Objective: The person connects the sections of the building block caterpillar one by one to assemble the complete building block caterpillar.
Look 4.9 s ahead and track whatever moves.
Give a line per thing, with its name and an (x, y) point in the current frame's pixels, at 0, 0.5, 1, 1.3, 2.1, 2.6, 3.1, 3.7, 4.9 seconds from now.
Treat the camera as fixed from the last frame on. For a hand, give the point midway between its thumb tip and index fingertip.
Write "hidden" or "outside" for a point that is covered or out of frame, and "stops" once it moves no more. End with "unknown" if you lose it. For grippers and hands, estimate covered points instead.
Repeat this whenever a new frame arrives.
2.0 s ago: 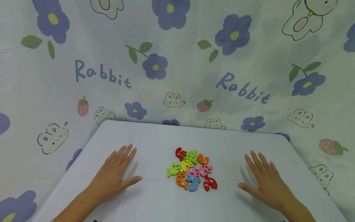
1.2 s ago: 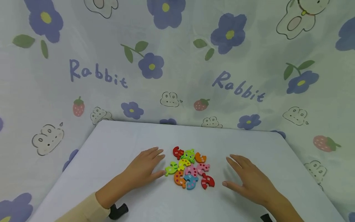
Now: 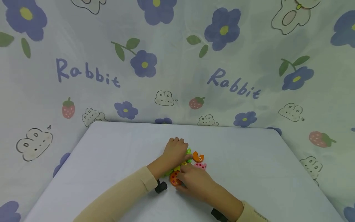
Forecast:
green caterpillar head block: (188, 154) (187, 155) (181, 159) (176, 160) (154, 166) (140, 167) (135, 174) (137, 174) (134, 176)
small red caterpillar body block: (169, 156) (169, 156) (169, 156) (169, 156) (169, 156) (169, 156) (169, 156) (169, 156) (138, 144)
orange spotted caterpillar block: (175, 179) (171, 184) (171, 195) (169, 198) (180, 197) (183, 191) (181, 186) hidden (175, 194)
light green striped caterpillar block: (168, 173) (168, 173) (168, 173) (160, 176) (144, 184) (144, 184) (144, 184) (151, 177) (157, 168)
left hand: (185, 155) (183, 157) (178, 162) (173, 163) (152, 168) (137, 168) (132, 176) (134, 177) (131, 179)
right hand: (175, 188) (173, 193) (169, 205) (170, 207) (175, 203) (179, 196) (176, 190) (152, 198) (146, 147)

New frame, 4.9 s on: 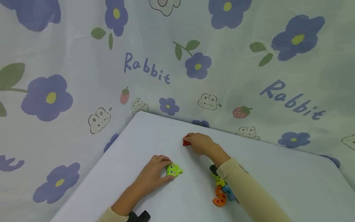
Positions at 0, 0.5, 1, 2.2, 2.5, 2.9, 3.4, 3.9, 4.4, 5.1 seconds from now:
small red caterpillar body block: (187, 141) (191, 156) (192, 166) (184, 166) (184, 167) (184, 168) (184, 172) (184, 172) (182, 173) (180, 173)
left hand: (169, 172) (169, 172) (169, 172) (170, 172) (170, 172) (170, 171) (169, 170) (168, 169) (166, 167) (164, 165)
right hand: (184, 145) (195, 165) (189, 170) (179, 173) (179, 174) (180, 175) (192, 175) (211, 175) (216, 200) (215, 200)

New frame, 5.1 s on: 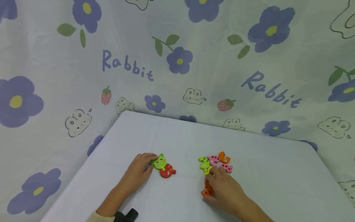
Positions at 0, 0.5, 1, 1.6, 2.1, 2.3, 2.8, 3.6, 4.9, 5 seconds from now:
green caterpillar head block: (160, 162) (160, 162) (160, 162) (159, 162) (160, 162) (160, 162) (160, 162) (161, 161) (166, 154) (165, 154)
orange spotted caterpillar block: (208, 188) (194, 176) (178, 172) (175, 171) (175, 172) (176, 172) (176, 172) (176, 172) (174, 169) (175, 169)
left hand: (151, 164) (152, 164) (155, 166) (155, 166) (156, 166) (156, 166) (156, 166) (159, 168) (159, 163) (160, 165)
right hand: (202, 194) (188, 180) (171, 174) (168, 173) (173, 172) (179, 171) (197, 167) (196, 168) (221, 185) (222, 186)

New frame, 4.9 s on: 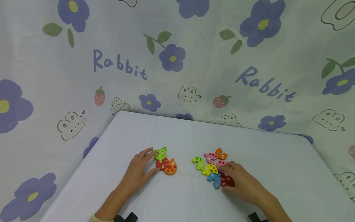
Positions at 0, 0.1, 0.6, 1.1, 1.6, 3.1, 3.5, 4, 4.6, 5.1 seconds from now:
pink spotted caterpillar block: (211, 157) (211, 157) (211, 157) (211, 157) (209, 160) (210, 162) (210, 159) (203, 157) (191, 158) (181, 160)
left hand: (154, 163) (156, 164) (160, 167) stops
right hand: (217, 183) (219, 184) (223, 179) (212, 163) (207, 162) (207, 167) (208, 164) (200, 162) (188, 162) (178, 164)

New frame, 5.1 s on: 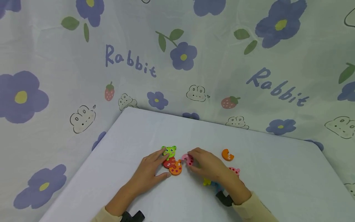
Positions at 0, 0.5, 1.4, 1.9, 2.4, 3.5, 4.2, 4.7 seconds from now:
light green striped caterpillar block: hidden hidden (201, 160) (203, 161) (203, 161) (202, 163) (202, 159) (194, 154)
right hand: (184, 163) (179, 163) (193, 163) (198, 164) (198, 164) (197, 166) (198, 162) (190, 158)

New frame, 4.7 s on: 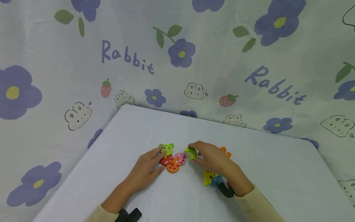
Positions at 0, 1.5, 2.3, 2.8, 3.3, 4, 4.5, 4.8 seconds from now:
blue caterpillar block: (216, 180) (216, 180) (216, 180) (219, 182) (219, 183) (217, 177) (210, 167) (204, 163)
right hand: (187, 156) (187, 158) (206, 171) (216, 188) (216, 190) (214, 183) (207, 173) (201, 169)

